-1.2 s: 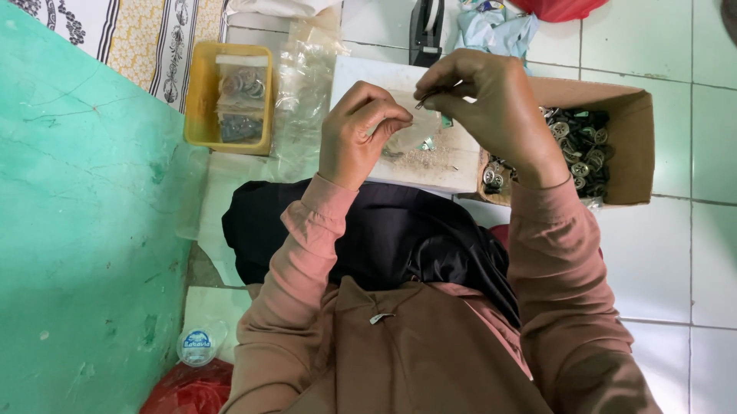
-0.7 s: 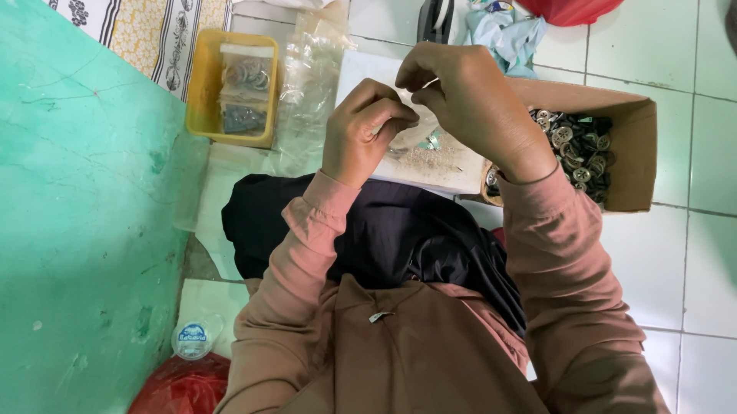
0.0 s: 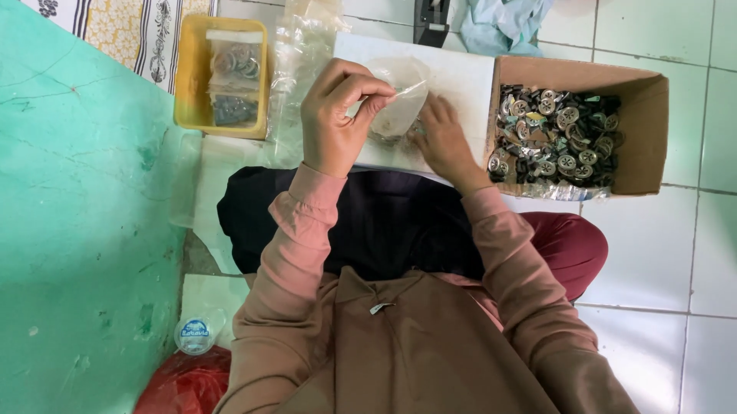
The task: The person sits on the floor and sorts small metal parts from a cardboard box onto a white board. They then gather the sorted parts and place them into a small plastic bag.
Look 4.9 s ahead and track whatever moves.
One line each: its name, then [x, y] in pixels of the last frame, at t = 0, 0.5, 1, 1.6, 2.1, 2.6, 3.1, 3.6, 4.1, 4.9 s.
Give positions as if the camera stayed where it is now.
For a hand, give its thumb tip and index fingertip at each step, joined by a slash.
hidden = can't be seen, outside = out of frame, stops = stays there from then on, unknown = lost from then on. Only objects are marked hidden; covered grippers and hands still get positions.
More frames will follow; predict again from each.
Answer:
small clear plastic bag: [398, 101] [409, 104] [411, 108] [409, 109] [399, 115] [401, 102] [410, 108] stops
small metal clip: hidden hidden [430, 116] [437, 34] hidden hidden hidden hidden hidden hidden
small metal clip: hidden hidden hidden [424, 133] [424, 133] [423, 135] [423, 137] [423, 138] [462, 73] hidden
left hand: [394, 87]/[392, 90] [401, 98]/[397, 101] [406, 102]/[403, 103] [401, 99]/[400, 103] [397, 97]/[397, 101] [397, 95]/[395, 99] [402, 103]/[398, 105] [403, 108]/[399, 111] [404, 108]/[402, 112] [394, 108]/[391, 113]
right hand: [409, 134]/[414, 94] [424, 136]/[419, 117] [431, 119]/[431, 110] [465, 53]/[449, 41] [425, 79]/[383, 79] [426, 136]/[413, 113] [420, 141]/[415, 129] [428, 142]/[419, 134] [458, 79]/[463, 61] [404, 135]/[430, 41]

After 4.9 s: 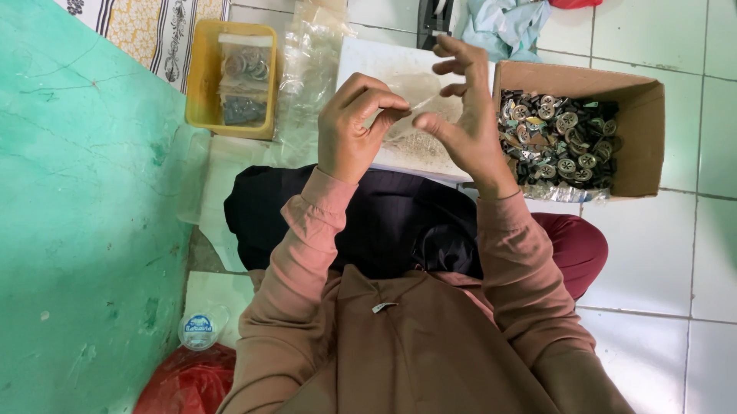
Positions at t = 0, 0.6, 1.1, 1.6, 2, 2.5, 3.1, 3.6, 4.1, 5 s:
small clear plastic bag: [421, 103] [441, 109] [443, 119] [444, 119] [445, 110] [449, 105] [457, 95] [457, 101] [455, 105] [446, 124]
left hand: [408, 102]/[405, 106] [395, 154]/[390, 129] [408, 183]/[389, 157] [420, 158]/[411, 120] [435, 184]/[445, 156] [431, 148]/[444, 124] [439, 149]/[454, 123] [441, 149]/[456, 122] [448, 156]/[456, 120] [424, 128]/[423, 108]
right hand: [419, 125]/[444, 38] [464, 72]/[462, 71] [473, 101]/[468, 99] [468, 87]/[464, 87] [466, 88]/[484, 65] [459, 90]/[465, 59] [475, 35]/[479, 34] [480, 28]/[493, 46] [458, 72]/[469, 49] [484, 99]/[458, 94]

